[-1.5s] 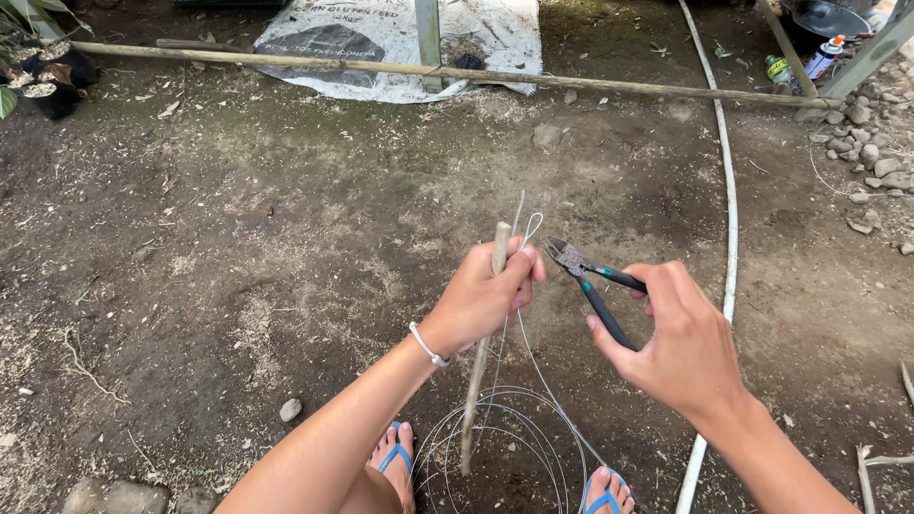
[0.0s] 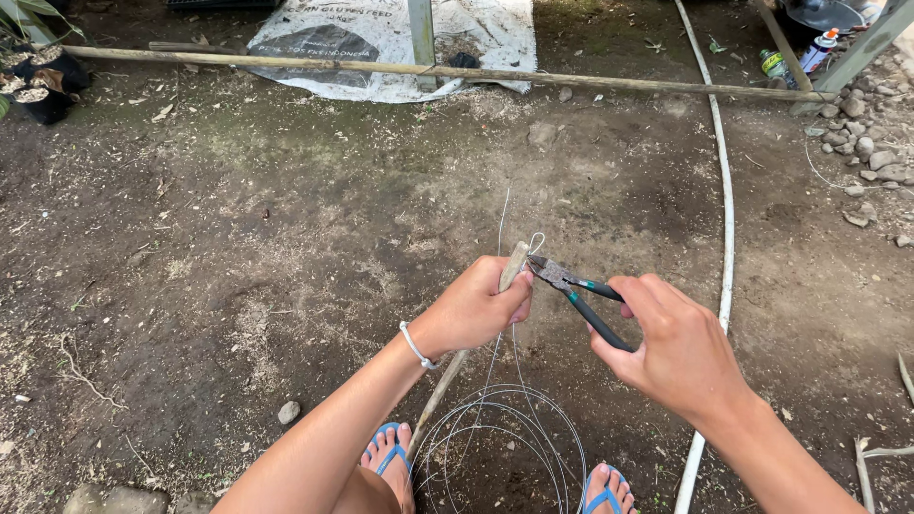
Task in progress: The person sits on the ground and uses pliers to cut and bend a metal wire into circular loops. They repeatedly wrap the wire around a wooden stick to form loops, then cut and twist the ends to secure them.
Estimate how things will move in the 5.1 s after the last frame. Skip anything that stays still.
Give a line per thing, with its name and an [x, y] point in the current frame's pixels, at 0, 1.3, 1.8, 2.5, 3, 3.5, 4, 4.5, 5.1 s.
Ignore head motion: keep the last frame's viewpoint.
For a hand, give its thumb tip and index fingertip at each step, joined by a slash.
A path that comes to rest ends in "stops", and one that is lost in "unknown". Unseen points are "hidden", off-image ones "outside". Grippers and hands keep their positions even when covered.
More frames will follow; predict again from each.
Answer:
black and teal cutting pliers: [571, 286] [631, 256] [646, 242] [559, 256] [551, 273] [543, 290] [539, 303] [583, 279] [570, 274]
wooden stick: [464, 350] [462, 346] [482, 347] [486, 348] [457, 318] [410, 293] [362, 289] [362, 345] [474, 332]
bundle of short wire lengths: [517, 283] [573, 308] [545, 273] [515, 263] [487, 260] [449, 258] [414, 267] [516, 279] [484, 284]
left hand: [534, 275]/[515, 311] [558, 319]/[567, 325] [551, 277]/[568, 276] [509, 245]/[522, 252] [444, 208]/[458, 218] [372, 194]/[387, 202] [302, 200]/[320, 205] [366, 233]/[371, 254] [550, 316]/[554, 305]
right hand: [596, 335]/[612, 287] [583, 293]/[604, 285] [594, 263]/[601, 267] [531, 287]/[527, 284] [531, 304]/[528, 308] [526, 324]/[525, 331] [524, 341]/[523, 344] [572, 312]/[571, 319] [563, 310]/[561, 310]

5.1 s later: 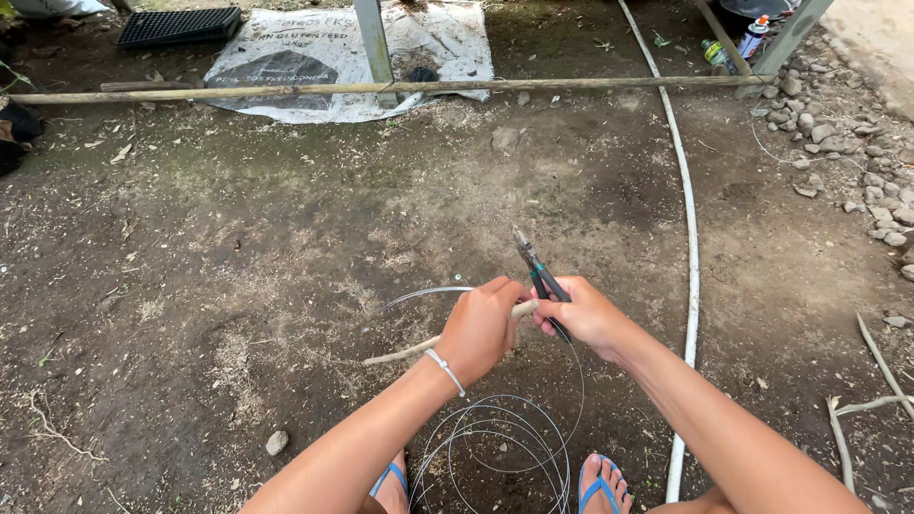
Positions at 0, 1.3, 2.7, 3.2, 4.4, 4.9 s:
black and teal cutting pliers: [537, 270] [522, 286] [521, 295] stops
wooden stick: [447, 337] [494, 295] [423, 344] [432, 341] stops
coil of metal wire: [493, 460] [494, 450] [495, 439] stops
bundle of short wire lengths: [454, 288] [507, 293] [469, 261] stops
left hand: [519, 313]/[522, 301] [500, 305]/[508, 296] [474, 265]/[473, 266] [478, 264]/[479, 265] stops
right hand: [534, 305]/[532, 306] [527, 301]/[524, 286] [526, 326]/[539, 321] [526, 322]/[538, 309] [515, 319]/[528, 328] [517, 318]/[526, 332]

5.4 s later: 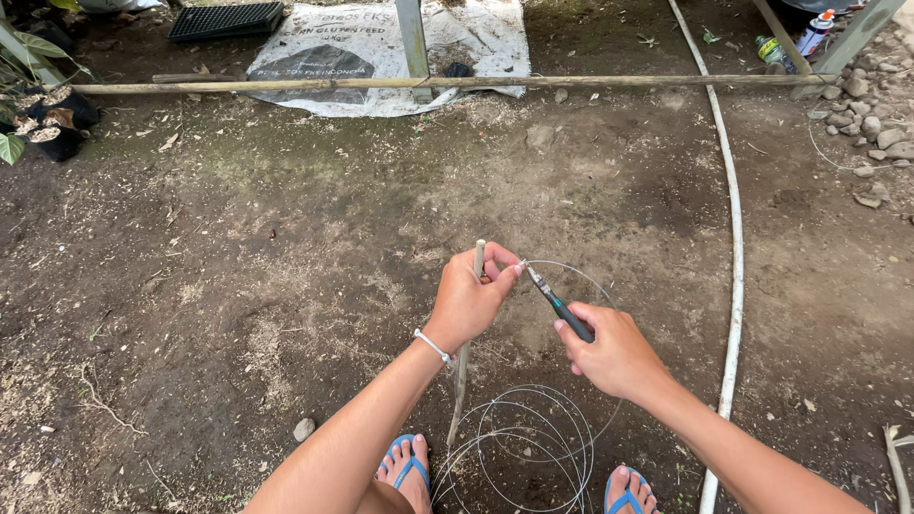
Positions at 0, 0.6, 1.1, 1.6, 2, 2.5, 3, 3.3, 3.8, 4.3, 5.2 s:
black and teal cutting pliers: [557, 303] [565, 298] [565, 297] [565, 298] [561, 303] [580, 268] [592, 255] [627, 252] [686, 263] [780, 283] [757, 479]
wooden stick: [466, 347] [463, 355] [468, 365] [459, 370] [447, 368] [493, 258] [477, 328] [377, 323] outside [190, 443] [391, 453]
bundle of short wire lengths: [506, 267] [505, 262] [508, 263] [494, 293] [487, 292] [555, 276] [534, 233] [576, 219] [615, 229] [702, 238] [745, 433]
left hand: [517, 269]/[516, 270] [516, 269]/[518, 271] [521, 272]/[524, 276] [522, 278]/[523, 281] [516, 281]/[518, 283] [528, 279]/[522, 275] [552, 357]/[589, 336] [449, 282]/[468, 248] outside unknown
right hand: [557, 322]/[569, 342] [566, 321]/[582, 319] [565, 318]/[582, 316] [566, 322]/[579, 321] [569, 323]/[577, 330] [571, 291]/[562, 305] [575, 292]/[567, 292] [598, 285]/[599, 286] [655, 288]/[655, 288] [742, 302]/[735, 303] [624, 468]/[631, 468]

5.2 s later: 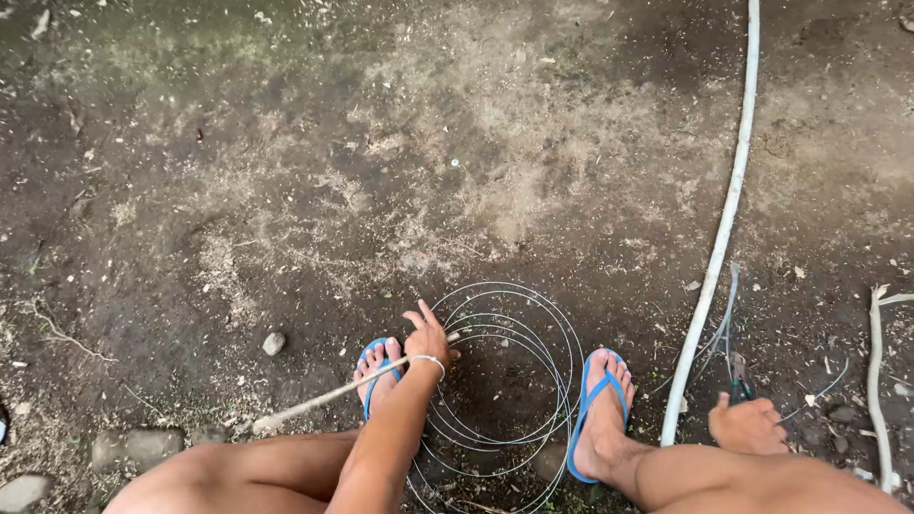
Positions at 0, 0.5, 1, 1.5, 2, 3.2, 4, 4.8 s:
black and teal cutting pliers: [740, 385] [710, 408] [732, 427] [763, 445] [786, 444] [789, 232] [807, 154] [522, 220]
wooden stick: [357, 384] [372, 377] [376, 367] [381, 368] [399, 226] [429, 210] [255, 286] [391, 267]
coil of metal wire: [497, 383] [497, 374] [492, 379] [485, 394] [448, 268] outside [414, 332] [366, 327]
bundle of short wire lengths: [728, 321] [746, 332] stops
left hand: [460, 360]/[416, 303] [442, 327]/[435, 314] [445, 330]/[442, 306] [452, 335]/[451, 328] [401, 244]/[385, 234] [435, 223]/[459, 222] [337, 223]/[346, 211] [409, 124]/[434, 135]
right hand: [599, 381]/[608, 377] [593, 367]/[601, 357] [698, 408]/[748, 415] [655, 384]/[682, 385] [681, 390]/[703, 398] [745, 262]/[736, 272] [816, 126]/[800, 129] [524, 240]/[516, 241]

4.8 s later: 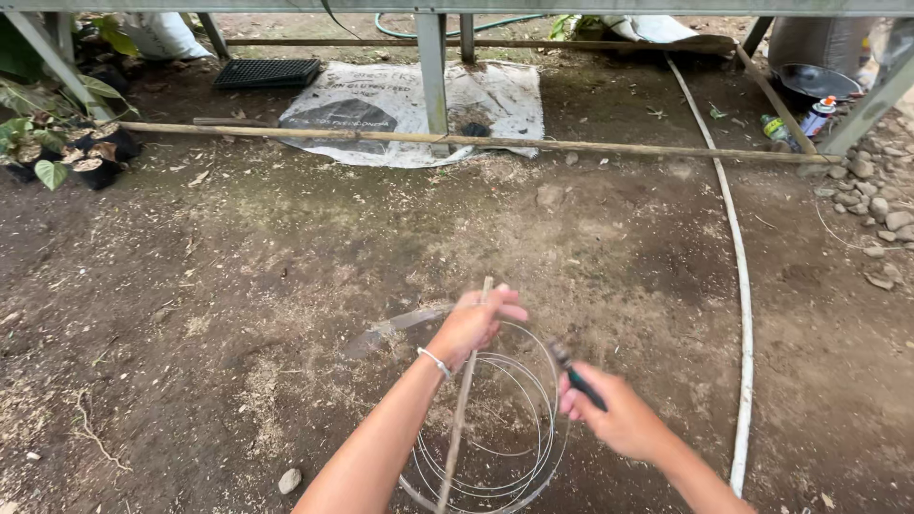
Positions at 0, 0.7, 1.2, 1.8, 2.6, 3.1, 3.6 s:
black and teal cutting pliers: [574, 376] [565, 422] [614, 347] [572, 335] [613, 323] [614, 329] [620, 335]
wooden stick: [464, 395] [483, 375] [500, 377] [539, 385] [520, 378] [567, 412] [560, 406]
coil of metal wire: [486, 421] [477, 421] [481, 414] [497, 389] [528, 390] [495, 409] [488, 411]
left hand: [501, 293]/[513, 302] [451, 291]/[449, 290] [484, 300]/[488, 310] [544, 322]/[550, 323] [515, 283]/[534, 292] [553, 309]/[565, 297] [558, 306]/[571, 305]
right hand: [575, 392]/[568, 392] [573, 449]/[570, 448] [605, 371]/[608, 368] [562, 359]/[558, 355] [592, 344]/[591, 343] [589, 344]/[591, 347] [603, 341]/[607, 345]

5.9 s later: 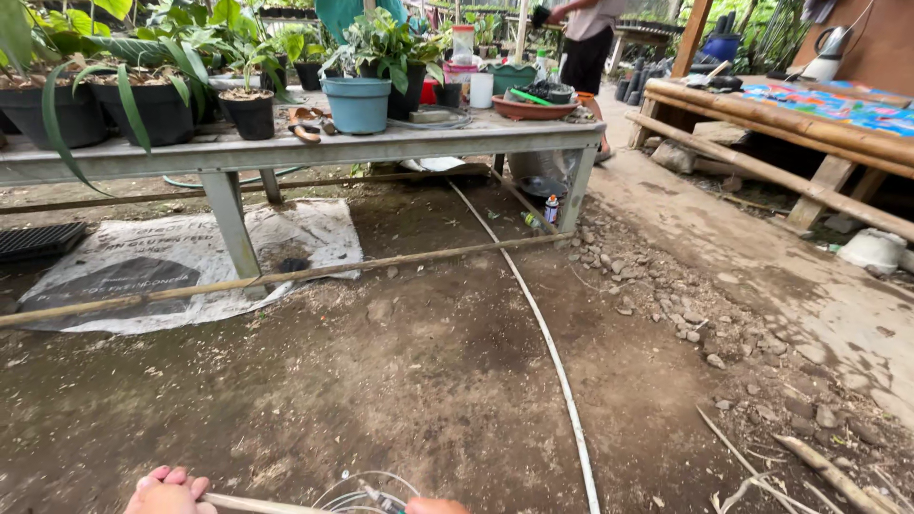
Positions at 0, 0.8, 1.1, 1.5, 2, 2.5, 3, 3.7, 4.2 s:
black and teal cutting pliers: [397, 504] outside outside outside outside outside outside [422, 503] [440, 486]
wooden stick: [271, 507] outside outside outside outside outside outside outside outside
coil of metal wire: [366, 497] outside outside outside outside outside outside outside outside
left hand: [149, 477]/[165, 468] outside outside/[97, 513] outside outside outside/[89, 505] [158, 441]/[190, 438] [401, 472]/[407, 488] [416, 492]/[423, 503]
right hand: [396, 513]/outside outside outside outside outside outside outside [436, 513]/[435, 486] [450, 493]/[449, 475]

